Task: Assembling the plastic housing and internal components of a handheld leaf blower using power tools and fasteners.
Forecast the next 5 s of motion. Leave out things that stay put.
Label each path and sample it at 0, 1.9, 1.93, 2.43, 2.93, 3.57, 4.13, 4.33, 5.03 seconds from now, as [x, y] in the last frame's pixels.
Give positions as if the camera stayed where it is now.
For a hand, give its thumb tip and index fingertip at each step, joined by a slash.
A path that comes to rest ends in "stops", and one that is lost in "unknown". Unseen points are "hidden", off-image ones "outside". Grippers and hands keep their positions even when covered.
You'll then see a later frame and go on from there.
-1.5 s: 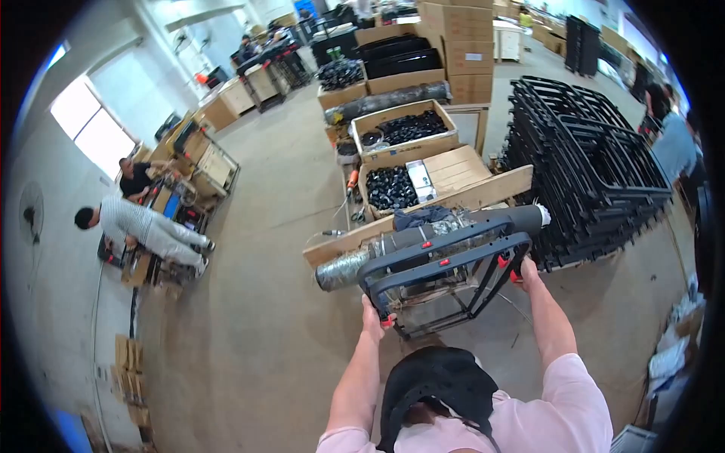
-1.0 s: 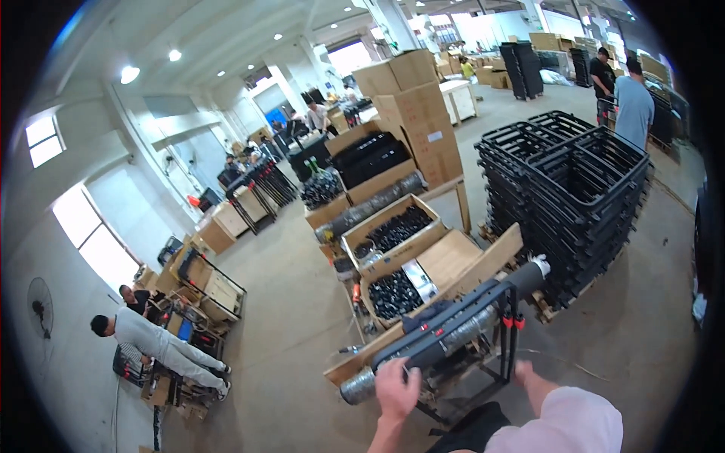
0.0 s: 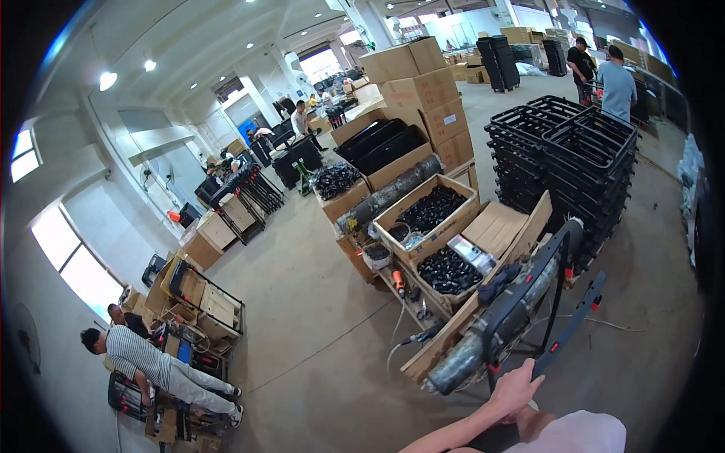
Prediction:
black metal frame with red clips: [542, 368] [382, 218] [382, 214] [390, 213] [418, 247] [421, 254] [411, 250] [406, 250] [415, 252]
pneumatic drill with air hose: hidden hidden hidden [396, 312] [415, 333] [435, 355] [401, 345] [420, 336] [429, 338]
left hand: [541, 377]/[528, 372] [359, 219]/[359, 226] [360, 219]/[360, 225] [365, 217]/[364, 219] [354, 211]/[352, 207] [406, 264]/[411, 268] [428, 331]/[432, 343] [441, 330]/[438, 346] [450, 338]/[449, 348]
right hand: [508, 411]/[503, 418] [438, 371]/[440, 367] [433, 357]/[435, 354] [420, 310]/[424, 311] [417, 339]/[421, 339] [429, 337]/[436, 344] [391, 342]/[392, 356] [416, 338]/[419, 353] [423, 339]/[424, 353]

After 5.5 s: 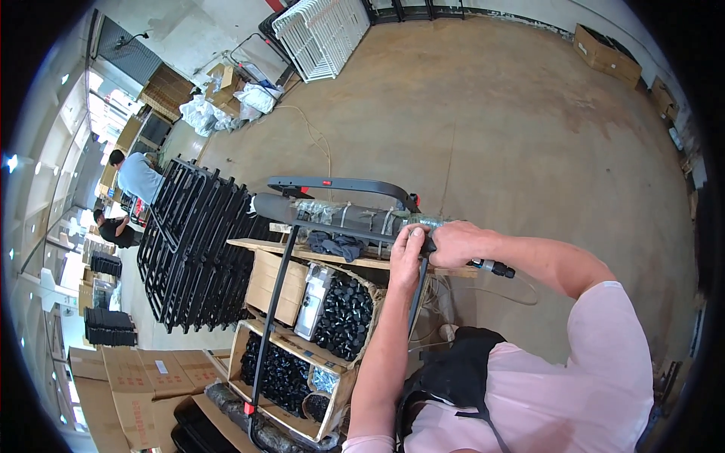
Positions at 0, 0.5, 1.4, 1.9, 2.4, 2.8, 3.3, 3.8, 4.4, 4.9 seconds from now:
black metal frame with red clips: [336, 334] [335, 341] [324, 333] [327, 334] [329, 331] [340, 345] [347, 357] stops
pneumatic drill with air hose: [433, 241] [438, 244] [267, 208] [266, 208] [271, 211] [272, 209] [251, 249] [293, 416] [288, 423] [285, 422]
left hand: [418, 229]/[428, 229] [425, 221]/[435, 222] [258, 197]/[269, 198] [257, 197]/[268, 197] [261, 200]/[271, 200] [262, 195]/[266, 202] [285, 310]/[298, 303] [288, 404]/[305, 398] [284, 414]/[297, 415] [282, 414]/[294, 417]
right hand: [438, 259]/[450, 255] [443, 258]/[452, 254] [277, 219]/[287, 213] [279, 217]/[288, 214] [281, 220]/[291, 220] [286, 214]/[290, 215] [264, 245]/[268, 237] [318, 413]/[293, 407] [310, 422]/[288, 413] [308, 424]/[286, 412]

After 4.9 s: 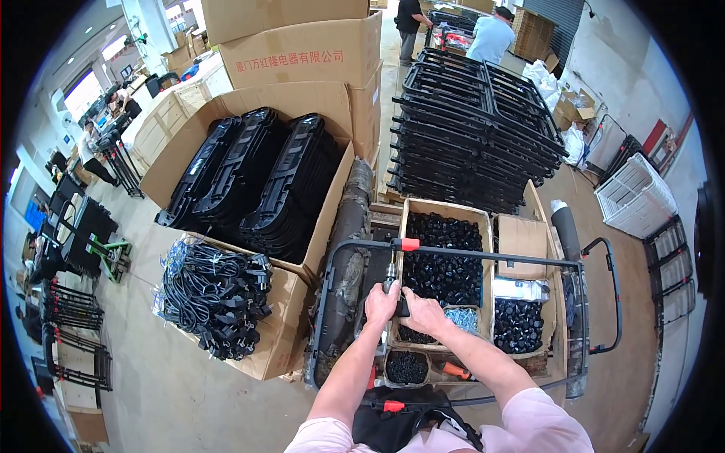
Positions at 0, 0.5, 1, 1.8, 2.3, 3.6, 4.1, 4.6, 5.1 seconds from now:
pneumatic drill with air hose: [394, 292] [395, 287] [393, 288] [401, 295] [406, 294] [404, 283] [406, 285] [405, 291] [409, 376]
left hand: [396, 282]/[384, 292] [399, 278]/[383, 285] [399, 279]/[377, 283] [407, 289]/[389, 293] [411, 286]/[393, 290] [413, 279]/[394, 280] [415, 281]/[395, 280] [413, 289]/[393, 288] [414, 368]/[406, 368]
right hand: [400, 320]/[407, 289] [399, 315]/[407, 281] [400, 316]/[402, 295] [406, 326]/[412, 301] [413, 323]/[420, 295] [412, 316]/[415, 292] [413, 317]/[416, 295] [411, 324]/[414, 301] [416, 408]/[423, 385]

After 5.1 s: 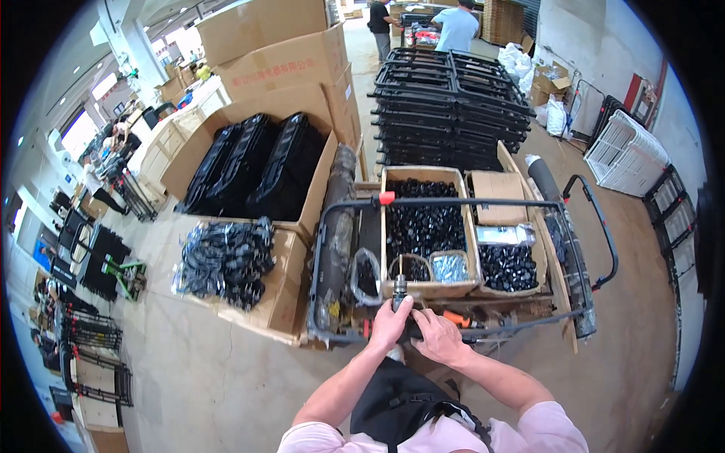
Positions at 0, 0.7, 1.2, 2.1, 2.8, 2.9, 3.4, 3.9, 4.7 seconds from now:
pneumatic drill with air hose: [402, 308] [380, 390] [376, 385] [375, 376] [376, 380] [374, 382] [390, 381] [391, 380] [391, 373]
left hand: [406, 300]/[401, 307] [383, 373]/[381, 380] [382, 366]/[377, 372] [383, 358]/[375, 363] [382, 365]/[374, 370] [382, 368]/[375, 372] [395, 367]/[388, 372] [395, 365]/[387, 370] [395, 358]/[383, 362]
right hand: [414, 341]/[415, 312] [391, 408]/[392, 383] [385, 402]/[391, 375] [387, 397]/[389, 376] [385, 403]/[388, 386] [386, 404]/[389, 387] [400, 403]/[405, 377] [400, 401]/[406, 376] [400, 395]/[404, 370]

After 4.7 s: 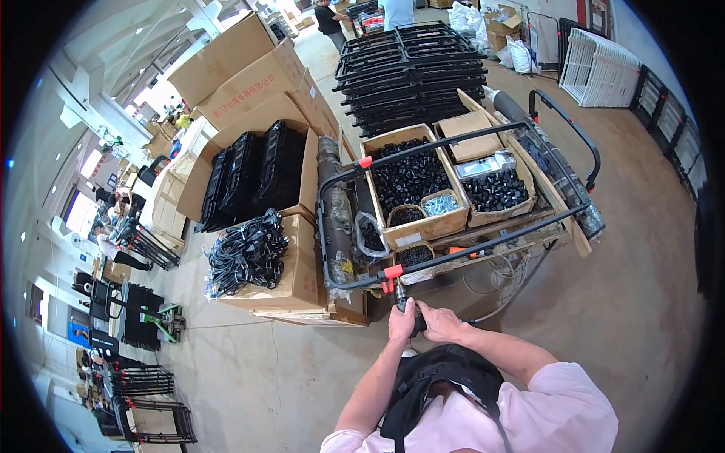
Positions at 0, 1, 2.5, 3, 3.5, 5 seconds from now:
pneumatic drill with air hose: [407, 308] [409, 319] [538, 245] [541, 238] stops
black threaded foot knob: hidden hidden hidden [489, 173] [508, 118] [517, 125]
black threaded foot knob: hidden hidden hidden hidden [482, 199] [591, 215]
left hand: [411, 299]/[404, 309] [415, 311]/[414, 318] [472, 214]/[467, 207] [491, 172]/[488, 174] [509, 118]/[505, 118] [518, 126]/[519, 123]
right hand: [426, 333]/[423, 307] [428, 342]/[424, 327] [535, 251]/[537, 242] [483, 214]/[485, 215] [483, 204]/[483, 202] [591, 220]/[592, 212]

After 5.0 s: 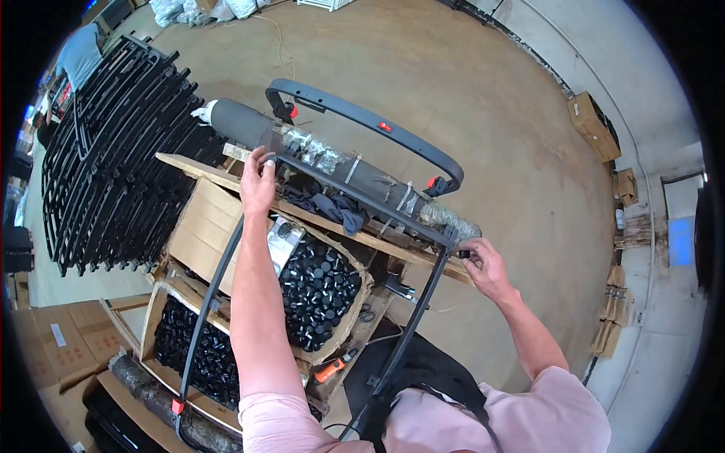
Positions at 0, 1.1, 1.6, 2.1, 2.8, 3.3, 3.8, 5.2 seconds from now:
black metal frame with red clips: [312, 323] [312, 323] [312, 323] [312, 323] [312, 323] [312, 323] [312, 323] [286, 349]
left hand: [272, 160]/[271, 149] [277, 162]/[274, 150] [277, 162]/[271, 152] [277, 159]/[272, 151] [283, 159]/[279, 151] [273, 160]/[274, 147] [267, 162]/[243, 143] [339, 411]/[339, 413]
right hand: [467, 262]/[465, 249] [450, 254]/[459, 244] [453, 258]/[465, 246] [450, 259]/[460, 242] [468, 257]/[468, 254] [464, 260]/[468, 253] [450, 256]/[462, 250] [281, 152]/[285, 150]

